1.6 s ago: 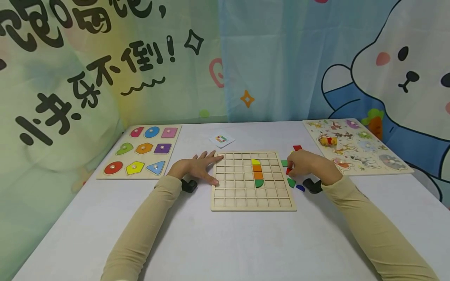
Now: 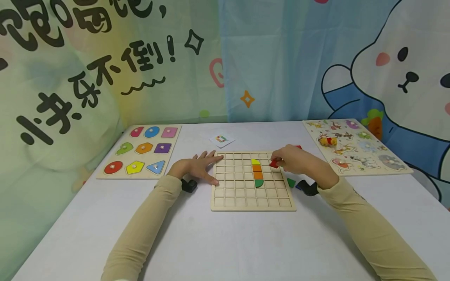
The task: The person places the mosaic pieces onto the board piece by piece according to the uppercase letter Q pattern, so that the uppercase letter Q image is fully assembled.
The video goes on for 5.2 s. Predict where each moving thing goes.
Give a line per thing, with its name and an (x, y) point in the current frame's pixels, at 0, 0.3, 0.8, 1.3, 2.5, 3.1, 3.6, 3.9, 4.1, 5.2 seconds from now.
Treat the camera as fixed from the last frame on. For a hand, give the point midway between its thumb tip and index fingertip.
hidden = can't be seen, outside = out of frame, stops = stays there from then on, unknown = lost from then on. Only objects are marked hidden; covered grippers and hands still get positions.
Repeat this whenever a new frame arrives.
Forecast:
red square tile: (274, 164) (270, 166) (256, 176) (250, 182) stops
right hand: (277, 163) (273, 165) (260, 175) (254, 182) (256, 186) (255, 186) (257, 186) (258, 186) (259, 183) (289, 179)

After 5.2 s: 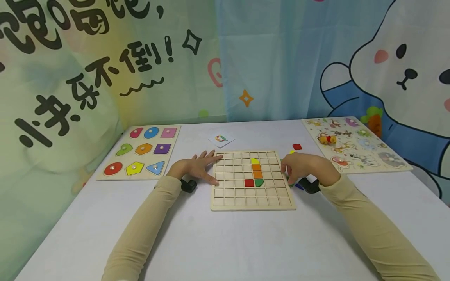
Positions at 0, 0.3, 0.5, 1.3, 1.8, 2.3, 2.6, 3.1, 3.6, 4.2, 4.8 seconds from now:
green quarter-circle tile: (290, 181) (289, 181) (289, 181) (289, 178) (285, 168) (277, 152) (275, 150) (259, 162) (239, 175) (237, 181) (237, 181)
right hand: (288, 178) (288, 179) (289, 180) (291, 179) (287, 172) (278, 155) (275, 152) (265, 163) (244, 174) (244, 181) (244, 185)

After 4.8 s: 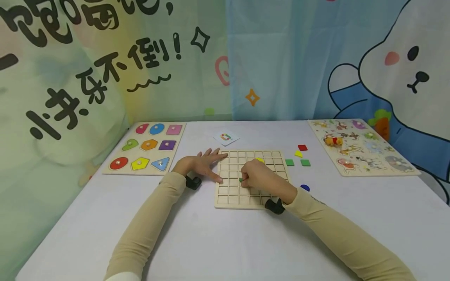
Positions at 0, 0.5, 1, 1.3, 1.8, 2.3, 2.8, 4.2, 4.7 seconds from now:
right hand: (248, 184) (249, 183) (248, 182) (248, 183) (249, 182) (248, 182) (253, 178) (291, 162) (293, 164)

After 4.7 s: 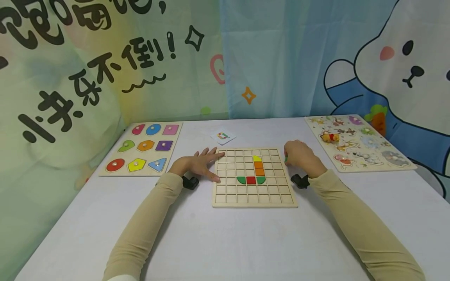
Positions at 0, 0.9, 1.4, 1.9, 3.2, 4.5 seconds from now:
green square tile: (286, 159) (272, 151) (253, 162) (240, 173) stops
right hand: (290, 162) (275, 153) (255, 160) (243, 170) stops

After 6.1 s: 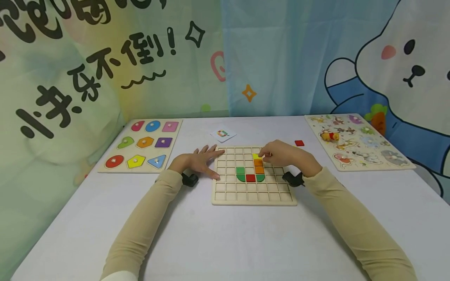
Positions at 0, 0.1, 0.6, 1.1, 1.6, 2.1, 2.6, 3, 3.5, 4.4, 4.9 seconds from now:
green square tile: (302, 158) (302, 158) (302, 158) (302, 158) (300, 157) (298, 157) (293, 152) (282, 153) (253, 157) (241, 162) (239, 162)
right hand: (265, 159) (268, 157) (291, 154) unknown

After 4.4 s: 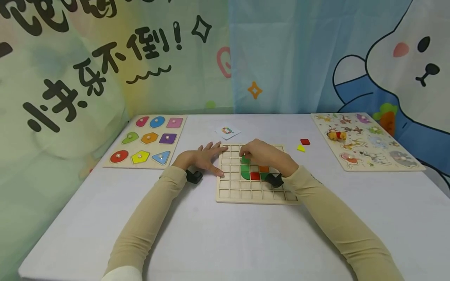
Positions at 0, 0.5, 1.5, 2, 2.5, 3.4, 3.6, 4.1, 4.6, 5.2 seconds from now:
yellow triangular tile: (301, 148) (301, 148) (301, 148) (301, 148) (301, 148) (301, 148) (300, 148) (298, 146) (297, 145) (277, 143)
right hand: (248, 157) (246, 159) (248, 160) (260, 159) (278, 149) (301, 144) (304, 147) (302, 148) (300, 144) (282, 141)

